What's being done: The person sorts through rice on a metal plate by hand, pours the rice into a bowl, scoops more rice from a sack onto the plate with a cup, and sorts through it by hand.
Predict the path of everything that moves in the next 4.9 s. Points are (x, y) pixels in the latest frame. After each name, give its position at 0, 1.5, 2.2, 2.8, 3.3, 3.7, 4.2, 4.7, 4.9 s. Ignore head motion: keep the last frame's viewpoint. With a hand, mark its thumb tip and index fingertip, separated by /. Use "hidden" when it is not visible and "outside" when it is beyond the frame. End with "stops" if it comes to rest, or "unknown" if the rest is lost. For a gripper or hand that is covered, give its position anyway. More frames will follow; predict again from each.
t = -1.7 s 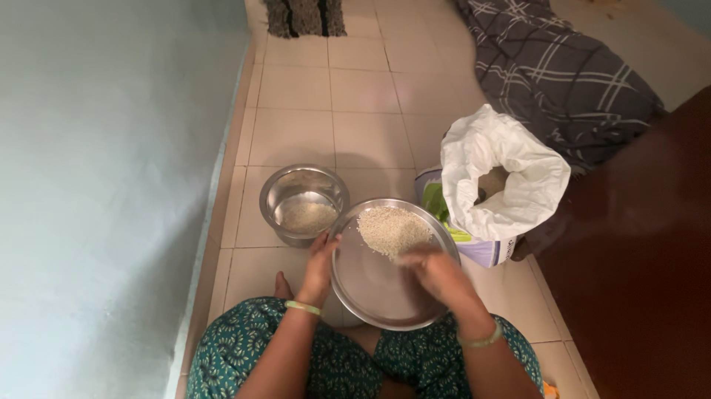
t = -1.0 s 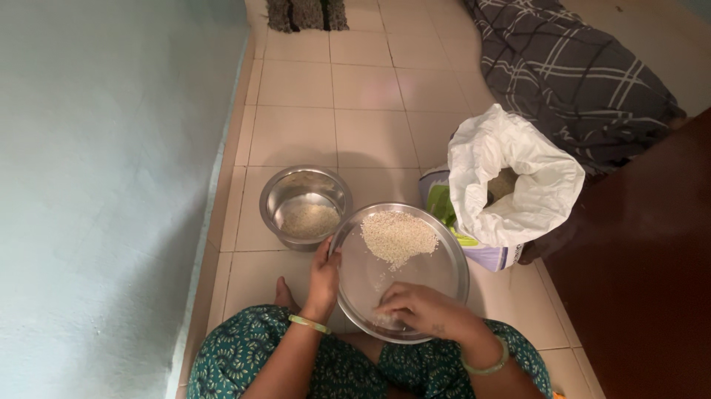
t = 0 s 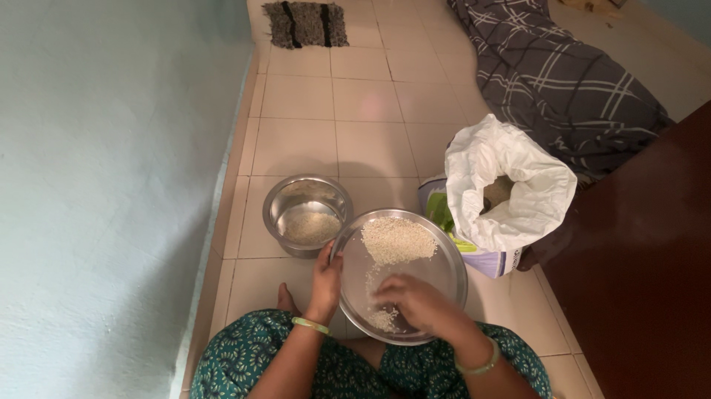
right hand: (402, 301)/(374, 300) (380, 293)/(366, 280) (385, 299)/(370, 293) (388, 311)/(379, 312) (388, 318)/(378, 316) (422, 284)/(402, 272) (402, 281)/(393, 265) (386, 298)/(374, 294) (402, 287)/(387, 270)

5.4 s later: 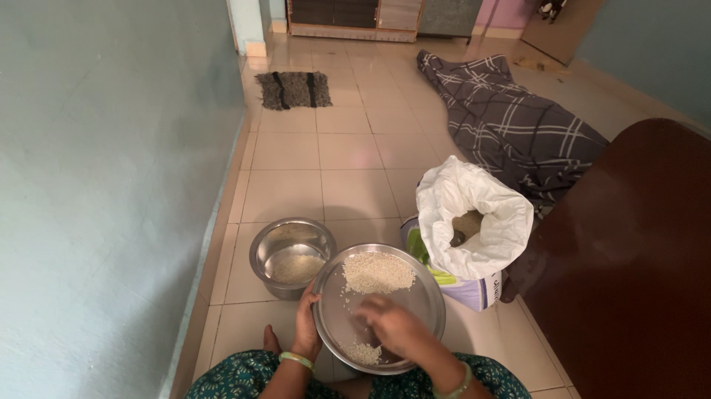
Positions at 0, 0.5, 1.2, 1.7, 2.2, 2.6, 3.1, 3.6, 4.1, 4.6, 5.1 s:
right hand: (370, 320)/(354, 313) (362, 348)/(342, 346) (362, 345)/(351, 345) (389, 316)/(376, 314) (395, 302)/(385, 290) (384, 323)/(372, 324) (385, 314)/(367, 297) (373, 314)/(357, 294) (369, 323)/(352, 298) (364, 349)/(343, 347) (360, 340)/(345, 340)

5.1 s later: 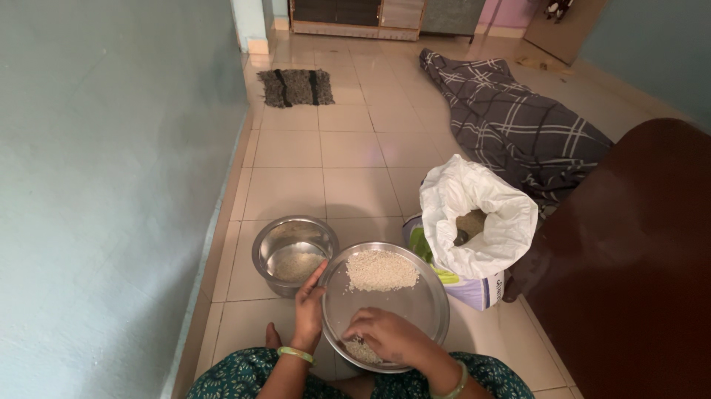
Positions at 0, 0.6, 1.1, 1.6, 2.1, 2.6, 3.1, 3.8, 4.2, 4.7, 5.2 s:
right hand: (362, 338)/(346, 337) (355, 339)/(330, 328) (368, 319)/(358, 301) (350, 348)/(329, 331) (376, 320)/(365, 319) (377, 325)/(369, 327) (375, 345)/(366, 345) (379, 336)/(369, 335) (386, 323)/(370, 316) (376, 321)/(359, 314) (378, 313)/(362, 301)

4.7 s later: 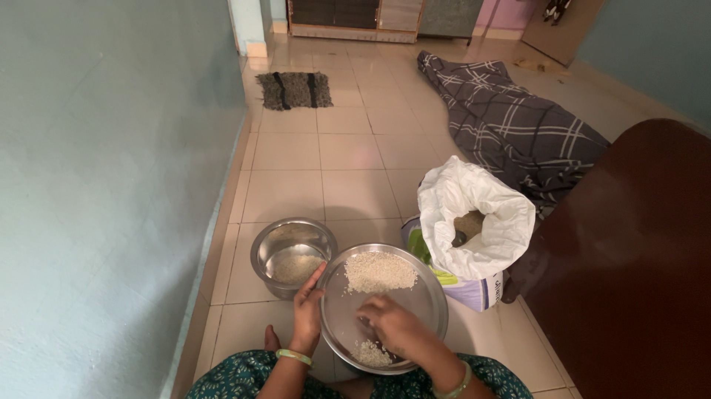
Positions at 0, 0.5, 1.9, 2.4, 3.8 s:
right hand: (375, 323)/(358, 315) (377, 314)/(361, 302) (395, 316)/(368, 299) (396, 303)/(377, 287) (384, 317)/(367, 313)

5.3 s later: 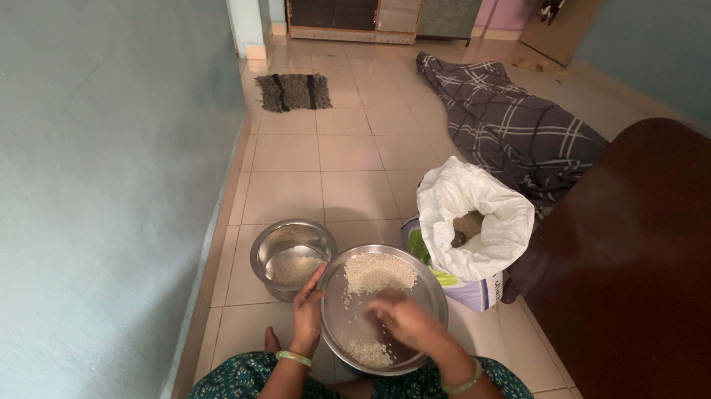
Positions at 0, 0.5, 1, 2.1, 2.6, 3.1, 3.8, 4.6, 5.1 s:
right hand: (380, 316)/(367, 316) (371, 339)/(366, 341) (375, 335)/(369, 334) (370, 318)/(360, 293) (368, 347)/(356, 347) (366, 338)/(342, 320) (357, 339)/(335, 327) (368, 342)/(358, 343) (374, 316)/(359, 310)

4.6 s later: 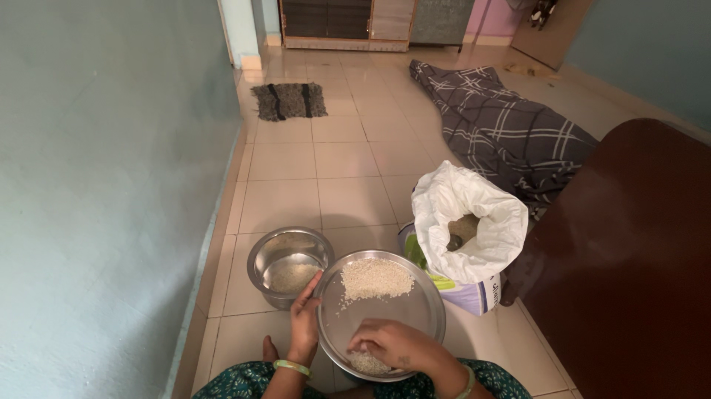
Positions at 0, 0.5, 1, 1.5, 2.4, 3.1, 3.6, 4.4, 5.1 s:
right hand: (365, 348)/(355, 349) (371, 322)/(356, 316) (380, 318)/(364, 308) (374, 327)/(352, 308) (357, 350)/(340, 345) (359, 348)/(332, 335) (368, 329)/(360, 324) (379, 323)/(369, 320) (375, 336)/(357, 318)

